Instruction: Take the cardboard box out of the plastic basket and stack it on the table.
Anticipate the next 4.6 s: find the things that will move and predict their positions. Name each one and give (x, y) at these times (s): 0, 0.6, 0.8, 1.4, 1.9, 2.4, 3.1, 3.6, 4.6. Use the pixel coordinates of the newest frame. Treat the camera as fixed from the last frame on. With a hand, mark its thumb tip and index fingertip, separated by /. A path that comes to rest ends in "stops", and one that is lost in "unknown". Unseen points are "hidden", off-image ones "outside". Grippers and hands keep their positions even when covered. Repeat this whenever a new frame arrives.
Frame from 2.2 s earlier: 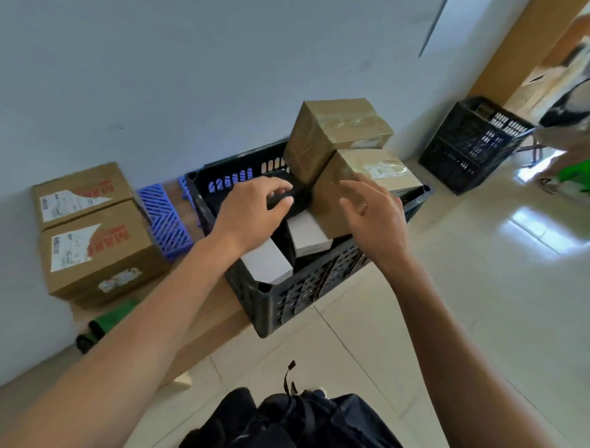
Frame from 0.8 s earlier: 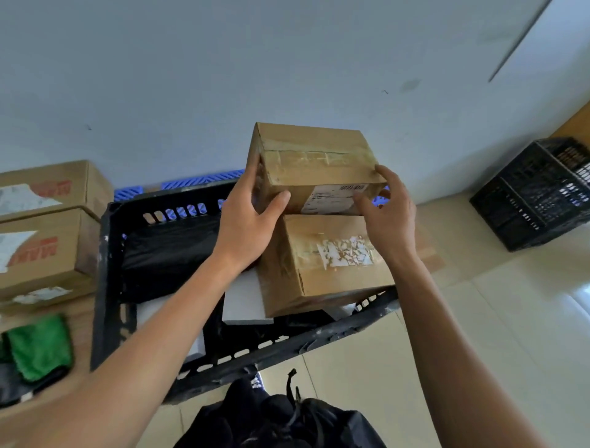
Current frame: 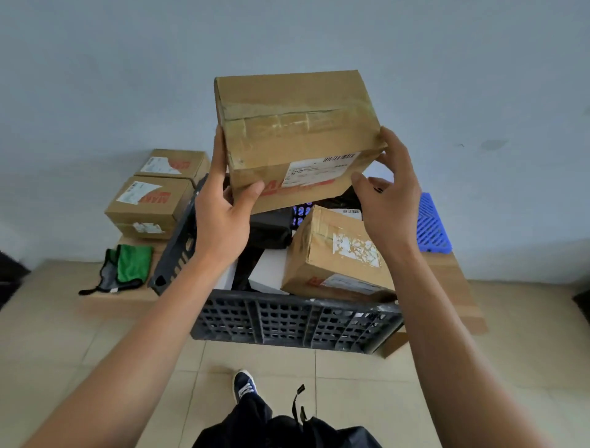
cardboard box with red print: (299, 139) (256, 153) (249, 159) (214, 168) (97, 181) (29, 218) (97, 179) (163, 169) (199, 160)
left hand: (260, 179)/(227, 133) (190, 175)/(161, 155) (193, 192)/(167, 156) (172, 210)/(142, 157) (13, 230)/outside outside (33, 187)/(17, 156) (100, 158)/(98, 136) (137, 147)/(139, 127)
right hand: (359, 176)/(384, 132) (313, 173)/(346, 123) (292, 177)/(320, 118) (222, 202)/(239, 143) (74, 218)/(77, 155) outside (67, 171)/(83, 145) (121, 156)/(142, 133) (162, 136)/(178, 127)

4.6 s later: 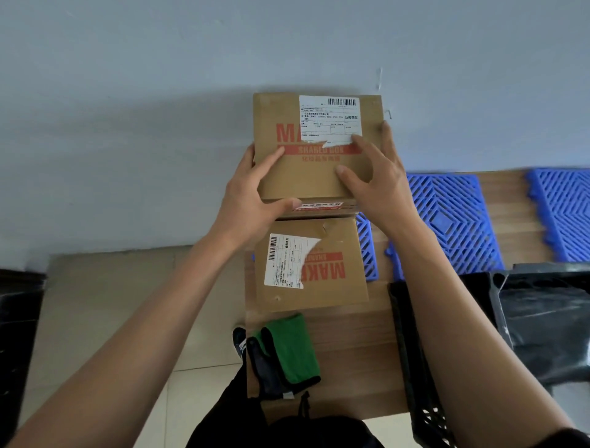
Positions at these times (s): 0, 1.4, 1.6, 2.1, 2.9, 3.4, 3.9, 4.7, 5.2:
left hand: (301, 201)/(281, 146) (286, 194)/(288, 171) (297, 197)/(300, 177) (415, 303)/(423, 278) outside outside outside outside outside
right hand: (339, 166)/(354, 136) (329, 187)/(335, 168) (337, 209)/(339, 188) (480, 338)/(487, 305) outside outside outside outside outside

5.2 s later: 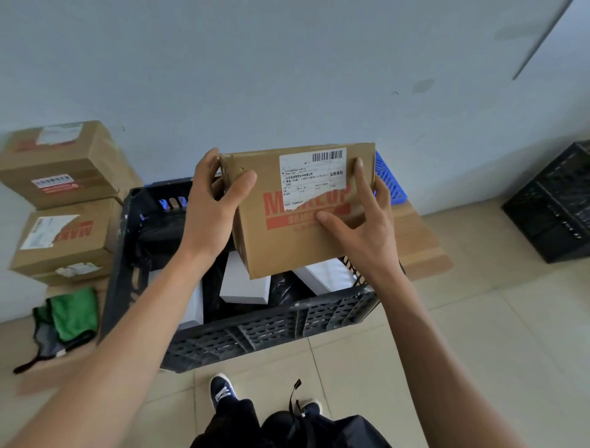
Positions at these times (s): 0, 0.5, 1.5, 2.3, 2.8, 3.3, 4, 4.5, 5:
cardboard box with red print: (301, 208) (302, 199) (118, 195) outside (29, 235) (50, 214) (61, 208) (55, 207) (44, 203)
left hand: (253, 173)/(225, 150) (260, 201)/(244, 161) (34, 242)/outside outside outside outside outside outside outside
right hand: (321, 213)/(362, 159) (321, 201)/(356, 162) (110, 230)/(108, 167) outside (4, 241)/(22, 203) (23, 212)/(47, 185) (40, 198)/(59, 182) (37, 196)/(58, 183) (26, 216)/(44, 206)

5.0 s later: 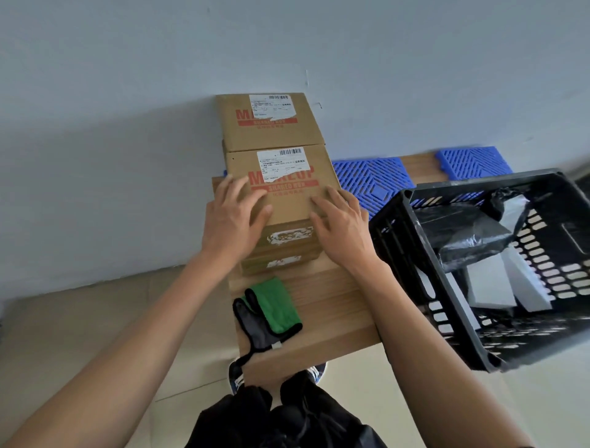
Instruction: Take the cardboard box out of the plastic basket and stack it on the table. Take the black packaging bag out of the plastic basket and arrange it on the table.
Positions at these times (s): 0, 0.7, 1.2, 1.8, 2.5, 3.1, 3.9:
black packaging bag with torn label: (463, 236) (463, 236) (463, 236) (463, 236) (463, 230) (467, 233) (471, 219)
left hand: (269, 206)/(260, 194) (404, 257)/(405, 236) (585, 340)/(581, 314) (535, 280)/(521, 256) (493, 255)/(479, 224) (469, 254)/(475, 211) (486, 244)/(488, 204)
right hand: (313, 214)/(314, 201) (450, 269)/(444, 247) outside (572, 294)/(567, 268) (503, 249)/(495, 219) (521, 234)/(510, 212) (542, 228)/(527, 213)

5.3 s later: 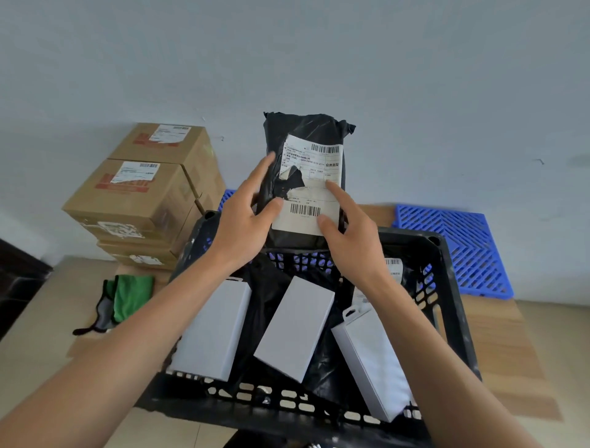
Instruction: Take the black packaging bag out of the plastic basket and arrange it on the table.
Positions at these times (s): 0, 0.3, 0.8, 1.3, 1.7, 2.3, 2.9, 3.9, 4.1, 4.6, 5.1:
black packaging bag with torn label: (304, 180) (286, 157) (276, 171) (268, 207) (270, 217) (270, 216) (272, 204) stops
black packaging bag with white label: (389, 272) (389, 272) (389, 272) (389, 272) (389, 272) (389, 272) (389, 272) (389, 272) (378, 282) (379, 280) (393, 265)
left hand: (278, 200)/(273, 155) (267, 172)/(270, 144) (264, 188)/(267, 161) (254, 227)/(262, 198) (256, 237)/(263, 211) (258, 234)/(263, 208) (246, 187)/(250, 180) (355, 285)/(350, 259) (358, 288)/(365, 265) (374, 294)/(374, 270) (380, 286)/(379, 247)
right hand: (325, 217)/(329, 182) (308, 185)/(308, 155) (293, 186)/(290, 159) (294, 221)/(283, 203) (301, 223)/(283, 213) (299, 223)/(283, 209) (280, 186)/(275, 180) (385, 296)/(399, 265) (390, 294)/(400, 260) (388, 293)/(394, 263) (401, 287)/(429, 252)

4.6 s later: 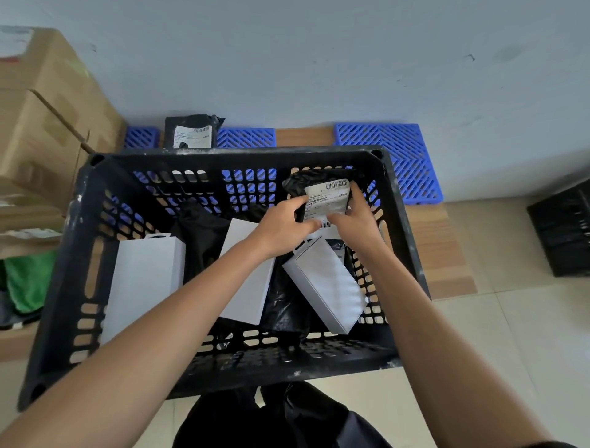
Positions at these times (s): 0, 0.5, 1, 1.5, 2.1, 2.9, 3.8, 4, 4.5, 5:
black packaging bag with white label: (324, 205) (337, 186) (340, 177) (333, 179) (323, 189) (264, 149) (213, 76) (219, 80) (235, 125) (243, 147)
left hand: (320, 221)/(317, 195) (325, 211)/(320, 168) (319, 211)/(325, 154) (303, 211)/(293, 131) (299, 220)/(290, 163) (245, 178)/(242, 136) (164, 84)/(184, 67) (176, 88)/(194, 71) (210, 137)/(223, 116) (217, 160)/(233, 140)
right hand: (335, 217)/(338, 184) (347, 209)/(372, 165) (362, 204)/(389, 157) (367, 212)/(397, 149) (346, 226)/(360, 178) (282, 181)/(282, 142) (214, 67)/(215, 53) (215, 59)/(216, 63) (231, 113)/(234, 119) (249, 148)/(251, 146)

